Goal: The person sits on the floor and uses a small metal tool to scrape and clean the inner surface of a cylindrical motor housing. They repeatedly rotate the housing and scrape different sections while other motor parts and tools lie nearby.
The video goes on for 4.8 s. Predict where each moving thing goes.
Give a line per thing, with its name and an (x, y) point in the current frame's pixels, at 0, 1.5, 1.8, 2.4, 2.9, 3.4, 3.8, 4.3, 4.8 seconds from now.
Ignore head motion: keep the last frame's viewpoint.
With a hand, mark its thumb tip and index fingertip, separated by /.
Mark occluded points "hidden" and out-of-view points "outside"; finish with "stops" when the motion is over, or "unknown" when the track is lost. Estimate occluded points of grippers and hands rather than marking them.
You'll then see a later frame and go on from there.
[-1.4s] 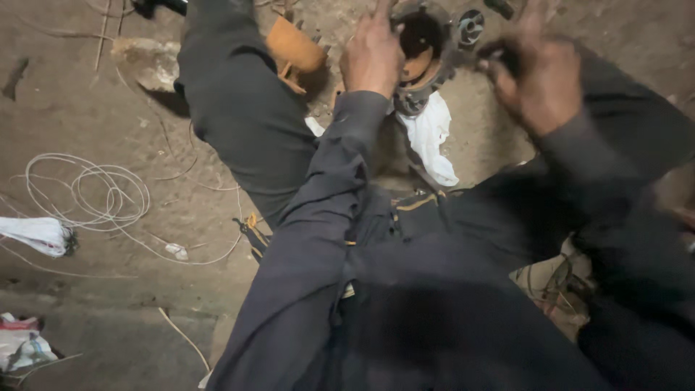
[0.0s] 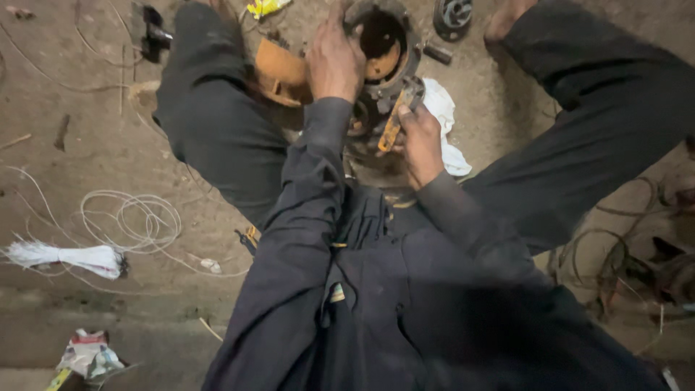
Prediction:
small flat metal scraper: (400, 115) (424, 88) (422, 81) (421, 85) (417, 72) (419, 65) (418, 89) stops
left hand: (362, 7)/outside (363, 11)/outside outside outside outside outside outside outside outside
right hand: (399, 104)/(388, 101) (428, 85)/(426, 86) (425, 79)/(426, 74) (420, 106)/(422, 71) (418, 101)/(422, 60) (420, 94)/(423, 52) (415, 97)/(419, 64) (413, 92)/(416, 60) (417, 91)/(417, 55)

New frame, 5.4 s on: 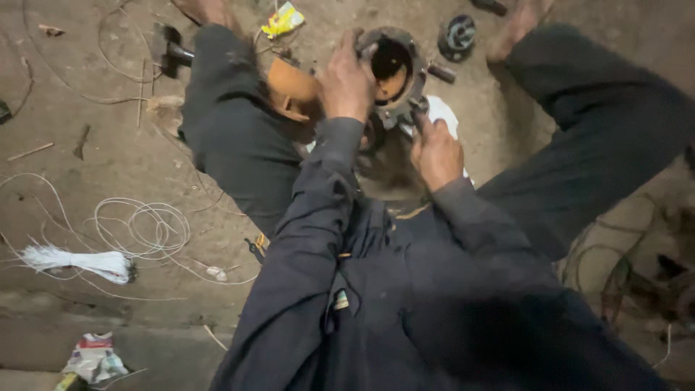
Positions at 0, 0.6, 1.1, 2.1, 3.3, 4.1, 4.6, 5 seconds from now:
left hand: (367, 34)/(359, 0) (375, 26)/(363, 5) (377, 24)/(366, 0) (379, 33)/(369, 7) (381, 31)/(371, 4) (383, 32)/(371, 3) (379, 37)/(368, 7) (379, 37)/(369, 6)
right hand: (414, 130)/(416, 112) (422, 122)/(424, 98) (424, 121)/(426, 100) stops

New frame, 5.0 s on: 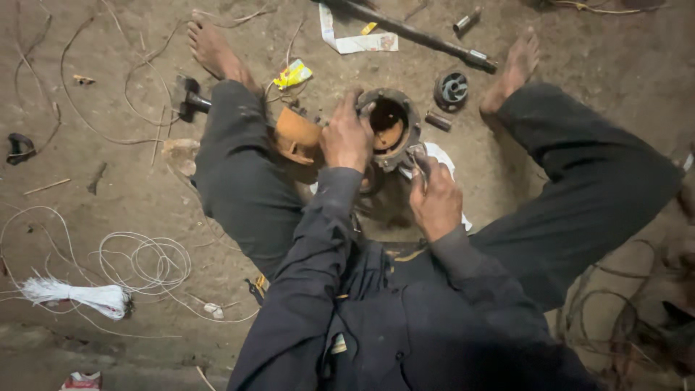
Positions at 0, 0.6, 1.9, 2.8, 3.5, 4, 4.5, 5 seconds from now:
right hand: (416, 170)/(420, 152) (415, 163)/(417, 147) (414, 157)/(421, 139) (411, 160)/(417, 137) (408, 155)/(408, 132) (412, 169)/(416, 143) (414, 162)/(419, 136) (421, 150)/(430, 131)

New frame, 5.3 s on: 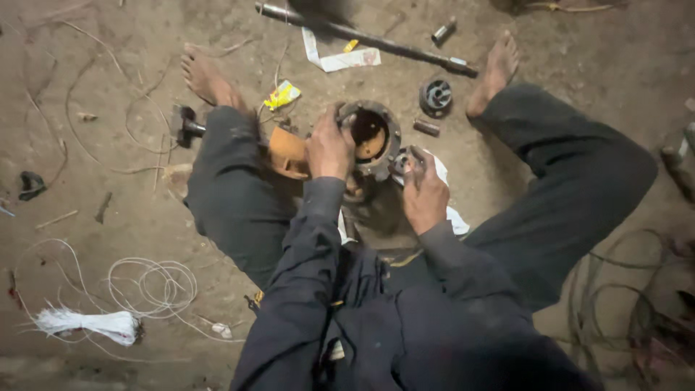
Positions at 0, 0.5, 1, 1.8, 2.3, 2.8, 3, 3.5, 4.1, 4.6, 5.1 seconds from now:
cylindrical motor housing: (368, 137) (371, 136) (370, 139) (371, 139) (371, 137) (370, 138) (370, 137) (392, 169) (397, 163) (387, 161) (396, 164)
small flat metal scraper: (414, 161) (406, 152) (401, 175) (407, 154) (407, 151) (410, 145) (408, 144) (493, 123) (428, 190) (416, 188) (423, 185)
left hand: (355, 103)/(345, 77) (359, 91)/(349, 68) (355, 106)/(345, 80) (363, 85)/(349, 65) (360, 93)/(348, 75) (358, 98)/(350, 71) (358, 95)/(344, 77) (411, 141)/(322, 111) (400, 147)/(343, 112) (399, 147)/(351, 113) (405, 155)/(368, 113)
right hand: (403, 153)/(413, 131) (399, 156)/(408, 142) (393, 177)/(399, 154) (398, 158)/(405, 137) (401, 154)/(408, 136) (403, 149)/(410, 125) (401, 142)/(413, 116) (464, 117)/(467, 86) (421, 195)/(428, 173) (409, 192)/(418, 173) (418, 185)/(426, 165)

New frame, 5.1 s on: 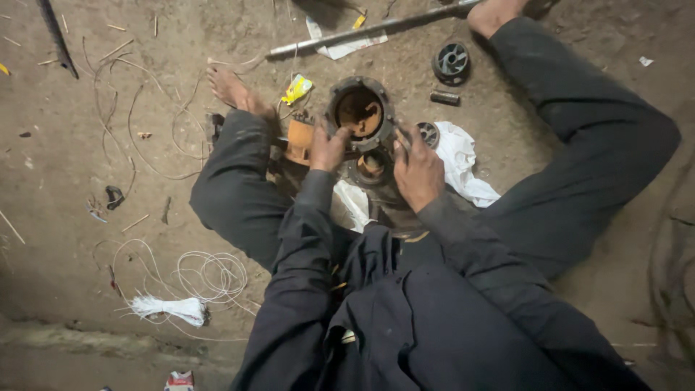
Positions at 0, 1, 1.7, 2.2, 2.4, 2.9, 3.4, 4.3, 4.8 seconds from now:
cylindrical motor housing: (361, 114) (360, 112) (363, 121) (369, 133) (372, 134) (357, 127) (362, 119) (374, 125) (374, 125)
small flat metal scraper: (401, 136) (395, 138) (461, 186) (476, 207) (470, 212) (465, 183) (400, 151) outside hidden
left hand: (363, 101)/(326, 66) (351, 99)/(303, 72) (368, 121)/(325, 104) (376, 150)/(325, 118) (379, 160)/(336, 126) (346, 141)/(315, 106) (346, 109)/(309, 86) (207, 45)/(187, 31) outside
right hand: (395, 137)/(401, 114) (382, 139)/(390, 116) (448, 191)/(455, 166) (462, 214)/(472, 187) (456, 216)/(471, 191) (445, 192)/(460, 162) (391, 153)/(397, 130) outside outside

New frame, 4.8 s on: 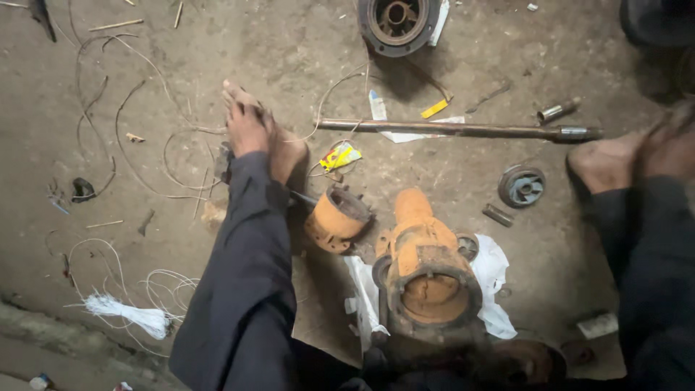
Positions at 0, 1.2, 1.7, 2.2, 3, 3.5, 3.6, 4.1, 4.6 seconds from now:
small flat metal scraper: hidden outside hidden hidden (492, 390) outside (466, 387) (471, 373) (470, 378)
left hand: (284, 78)/(246, 50) (321, 139)/(304, 112) (295, 111)/(281, 85) (283, 123)/(279, 93) (413, 366)/(402, 318) outside/(422, 353) (437, 390)/(423, 351) (434, 377)/(427, 336) (431, 376)/(427, 337)
right hand: (644, 91)/(666, 80) (676, 106)/outside unknown

